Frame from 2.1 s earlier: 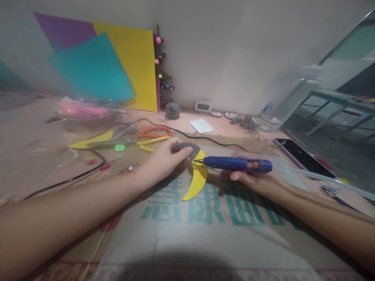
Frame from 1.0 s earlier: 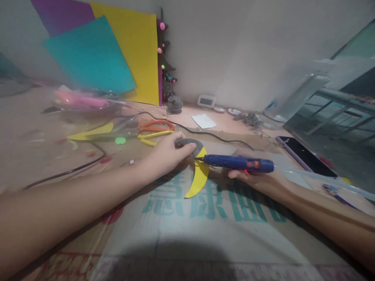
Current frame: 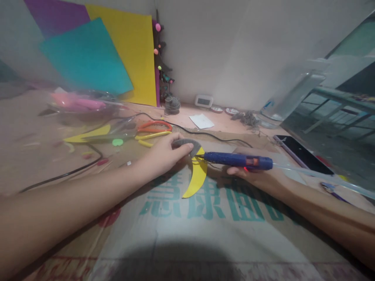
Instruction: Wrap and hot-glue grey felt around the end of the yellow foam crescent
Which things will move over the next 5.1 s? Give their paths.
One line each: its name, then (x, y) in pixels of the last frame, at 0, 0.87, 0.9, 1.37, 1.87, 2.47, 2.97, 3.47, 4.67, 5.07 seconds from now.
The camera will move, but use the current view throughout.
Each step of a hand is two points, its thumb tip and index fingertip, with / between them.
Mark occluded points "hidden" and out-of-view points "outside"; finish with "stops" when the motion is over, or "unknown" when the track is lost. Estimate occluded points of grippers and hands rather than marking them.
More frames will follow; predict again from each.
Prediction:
yellow foam crescent with grey wrapped end: (199, 169) (200, 168) (200, 168) (200, 168) (201, 166) (202, 166) (202, 165) (201, 163) (206, 175) (208, 174)
blue hot glue gun: (238, 161) (240, 158) (240, 158) (241, 155) (241, 150) (234, 107) (216, 114) stops
grey yarn strand: hidden (219, 162) (219, 162) (219, 162) (219, 162) (219, 162) (219, 162) (219, 162) (213, 154) (211, 154)
left hand: (194, 145)/(185, 150) (195, 145)/(185, 149) (195, 145)/(185, 149) (195, 144)/(186, 149) (194, 145)/(186, 150) (194, 146)/(186, 151) (194, 146)/(186, 151) (193, 145)/(185, 150) (200, 156)/(194, 161) (201, 154)/(194, 159)
right hand: (221, 168)/(234, 167) (224, 163)/(237, 165) (225, 161)/(238, 165) (224, 161)/(237, 163) (229, 154)/(234, 158) (228, 110)/(228, 119) (214, 119)/(218, 120) (216, 144)/(210, 137) (215, 150)/(213, 153) (213, 152)/(208, 153)

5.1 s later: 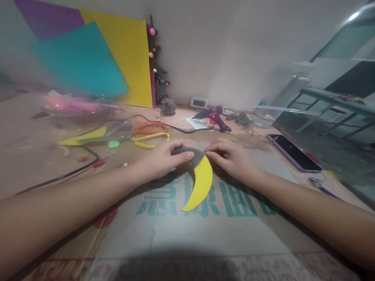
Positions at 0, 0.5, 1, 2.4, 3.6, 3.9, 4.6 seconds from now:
yellow foam crescent with grey wrapped end: (203, 173) (204, 164) (209, 169) (215, 160) (209, 170) (210, 168) (216, 174)
grey yarn strand: (204, 153) (209, 146) (211, 151) (217, 144) (204, 152) hidden hidden
left hand: (195, 154)/(189, 159) (193, 146)/(185, 153) (194, 152)/(189, 161) (196, 152)/(190, 155) (198, 159)/(188, 164) (199, 157)/(194, 159) (197, 157)/(189, 165)
right hand: (207, 151)/(203, 153) (209, 155)/(211, 163) (214, 149)/(212, 147) (222, 141)/(222, 133) (205, 160)/(210, 170) (207, 158)/(211, 167) (200, 164)/(203, 169)

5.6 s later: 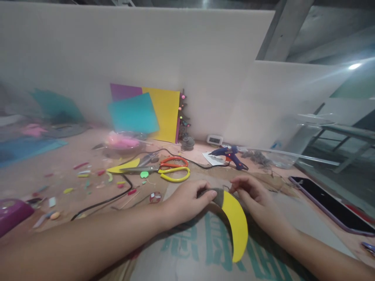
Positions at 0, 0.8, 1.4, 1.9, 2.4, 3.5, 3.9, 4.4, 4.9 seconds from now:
yellow foam crescent with grey wrapped end: (234, 212) (230, 204) (230, 210) (231, 214) (231, 201) (229, 188) (227, 181) (225, 192) (215, 186)
left hand: (215, 192)/(212, 200) (212, 191)/(219, 177) (215, 192)/(218, 182) (217, 193)/(216, 197) (212, 184)/(209, 195) (210, 178)/(206, 188) (206, 171)/(203, 180) (212, 175)/(205, 194) (200, 167)/(201, 176)
right hand: (235, 186)/(231, 184) (227, 193)/(230, 205) (226, 197)/(229, 208) (226, 199)/(229, 211) (232, 190)/(234, 204) (232, 189)/(236, 203) (229, 191)/(228, 199) (241, 194)/(231, 186) (236, 200)/(227, 179)

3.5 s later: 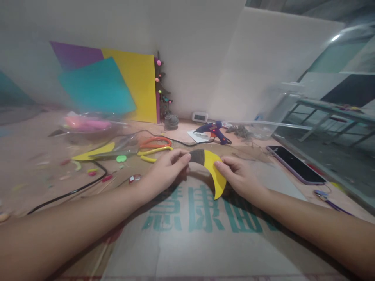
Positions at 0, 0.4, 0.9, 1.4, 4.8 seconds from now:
yellow foam crescent with grey wrapped end: (212, 162) (210, 156) (207, 167) (198, 162) (187, 122)
left hand: (192, 155)/(189, 165) (187, 148)/(186, 158) (193, 151)/(188, 171) (182, 144)/(183, 154) (186, 93)/(176, 105)
right hand: (215, 162)/(219, 175) (212, 165)/(211, 172) (223, 167)/(213, 160) (218, 173)/(211, 154) (240, 153)/(236, 158)

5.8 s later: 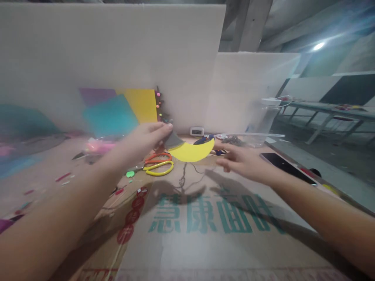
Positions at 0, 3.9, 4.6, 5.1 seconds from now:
yellow foam crescent with grey wrapped end: (189, 152) (180, 158) (203, 175) (205, 184)
grey yarn strand: (185, 173) (191, 182) (200, 176) (205, 173)
left hand: (175, 128)/(171, 140) (161, 132)/(156, 141) (192, 166)/(185, 174) (194, 172)/(187, 181)

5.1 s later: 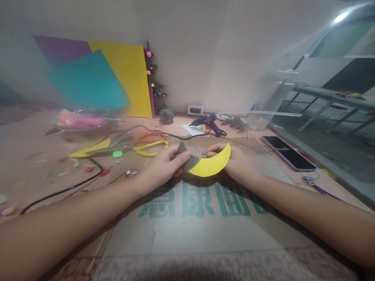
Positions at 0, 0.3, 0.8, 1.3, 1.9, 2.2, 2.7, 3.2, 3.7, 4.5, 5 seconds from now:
yellow foam crescent with grey wrapped end: (204, 166) (208, 172) (198, 149) (195, 137) (200, 147) (200, 146) (193, 140) stops
blue hot glue gun: (206, 121) (206, 121) (206, 121) (206, 121) (206, 118) (215, 113) (228, 128) (225, 151) (221, 157) stops
grey yarn strand: (205, 155) (207, 157) (221, 167) (226, 174) stops
left hand: (193, 153)/(184, 162) (194, 157)/(187, 165) (185, 144)/(179, 153) (186, 143)/(180, 147) (188, 147)/(183, 152) (187, 147)/(183, 153) (182, 142)/(177, 149) stops
right hand: (204, 156)/(203, 156) (209, 156)/(212, 159) (227, 157)/(230, 163) (235, 136)/(236, 138) (203, 125)/(207, 125) (209, 119)/(211, 123) (222, 136)/(218, 145) (217, 158)/(219, 160) (213, 162)/(218, 163) stops

